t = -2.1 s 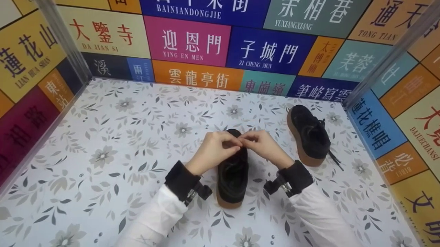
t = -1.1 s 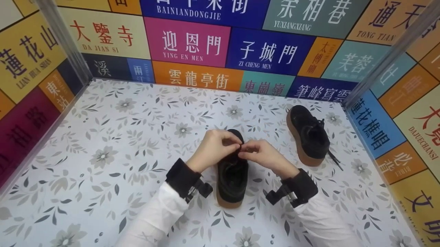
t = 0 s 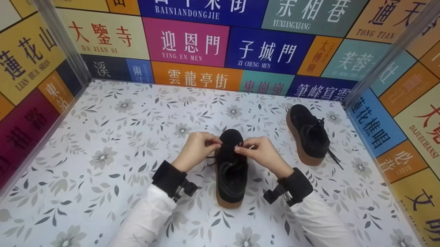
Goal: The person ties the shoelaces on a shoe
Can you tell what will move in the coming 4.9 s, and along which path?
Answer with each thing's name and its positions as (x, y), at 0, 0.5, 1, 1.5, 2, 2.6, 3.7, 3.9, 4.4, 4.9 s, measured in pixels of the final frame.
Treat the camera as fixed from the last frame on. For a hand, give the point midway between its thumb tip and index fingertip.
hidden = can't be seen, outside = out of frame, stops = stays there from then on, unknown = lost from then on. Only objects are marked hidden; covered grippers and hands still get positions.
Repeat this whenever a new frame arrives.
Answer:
left hand: (226, 142) (227, 151) (223, 143) (229, 138) (238, 140) (241, 144) (239, 147) stops

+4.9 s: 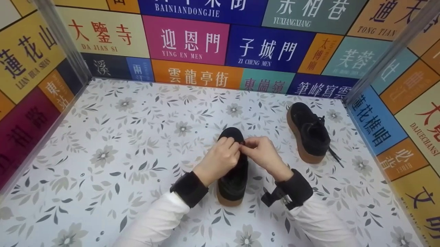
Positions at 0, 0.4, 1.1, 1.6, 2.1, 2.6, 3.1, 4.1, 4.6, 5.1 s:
left hand: (241, 145) (240, 143) (240, 148) (240, 147) (242, 147) (242, 147) (243, 150) (237, 146) (232, 146) (227, 145)
right hand: (244, 145) (246, 146) (242, 144) (240, 147) (245, 142) (244, 147) (245, 148) (246, 148) (251, 149) (256, 149)

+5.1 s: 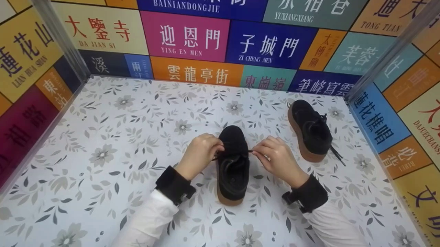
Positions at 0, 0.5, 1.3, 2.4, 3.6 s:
black sneaker with gum sole: (232, 166) (233, 166) (233, 166) (233, 165) (216, 149)
left hand: (228, 144) (225, 146) (227, 147) (226, 162) (213, 147)
right hand: (256, 148) (259, 151) (258, 153) (253, 158) (228, 145)

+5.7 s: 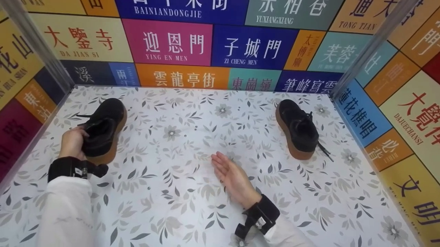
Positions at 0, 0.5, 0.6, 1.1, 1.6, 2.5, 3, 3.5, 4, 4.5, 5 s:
black sneaker with gum sole: (298, 129) (298, 129) (298, 129) (298, 129) (296, 129) (297, 129) (287, 128) (276, 127) (256, 140) (236, 165) (226, 186)
right hand: (227, 152) (275, 139) (291, 133) (329, 125) (314, 127) (309, 128) unknown

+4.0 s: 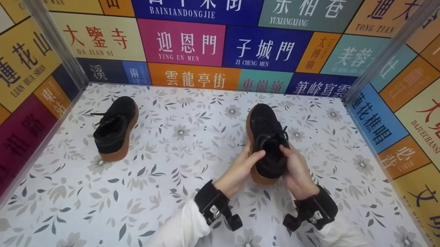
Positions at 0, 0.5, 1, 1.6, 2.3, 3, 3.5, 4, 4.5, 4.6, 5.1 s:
black sneaker with gum sole: (267, 143) (246, 167) (235, 187) (234, 191) stops
left hand: (262, 139) (242, 165) (233, 188) (230, 192) (253, 171) (237, 159) (222, 165) (220, 168) (219, 162) (219, 160) (222, 151)
right hand: (283, 139) (262, 163) (250, 181) (250, 184) (268, 173) (250, 141) (260, 157) (258, 171) (263, 158) (264, 155) (262, 144)

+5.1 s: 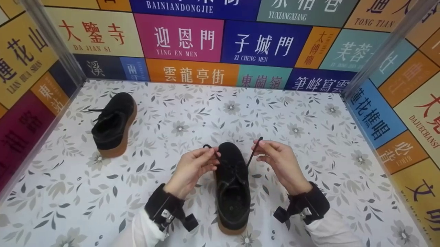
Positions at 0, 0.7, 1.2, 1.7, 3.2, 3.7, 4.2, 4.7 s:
left hand: (221, 147) (228, 148) (229, 147) (233, 140) (244, 136) (220, 134) (220, 142) (215, 142)
right hand: (260, 140) (238, 140) (224, 140) (223, 149) (233, 152) (228, 147) (229, 148) (235, 151)

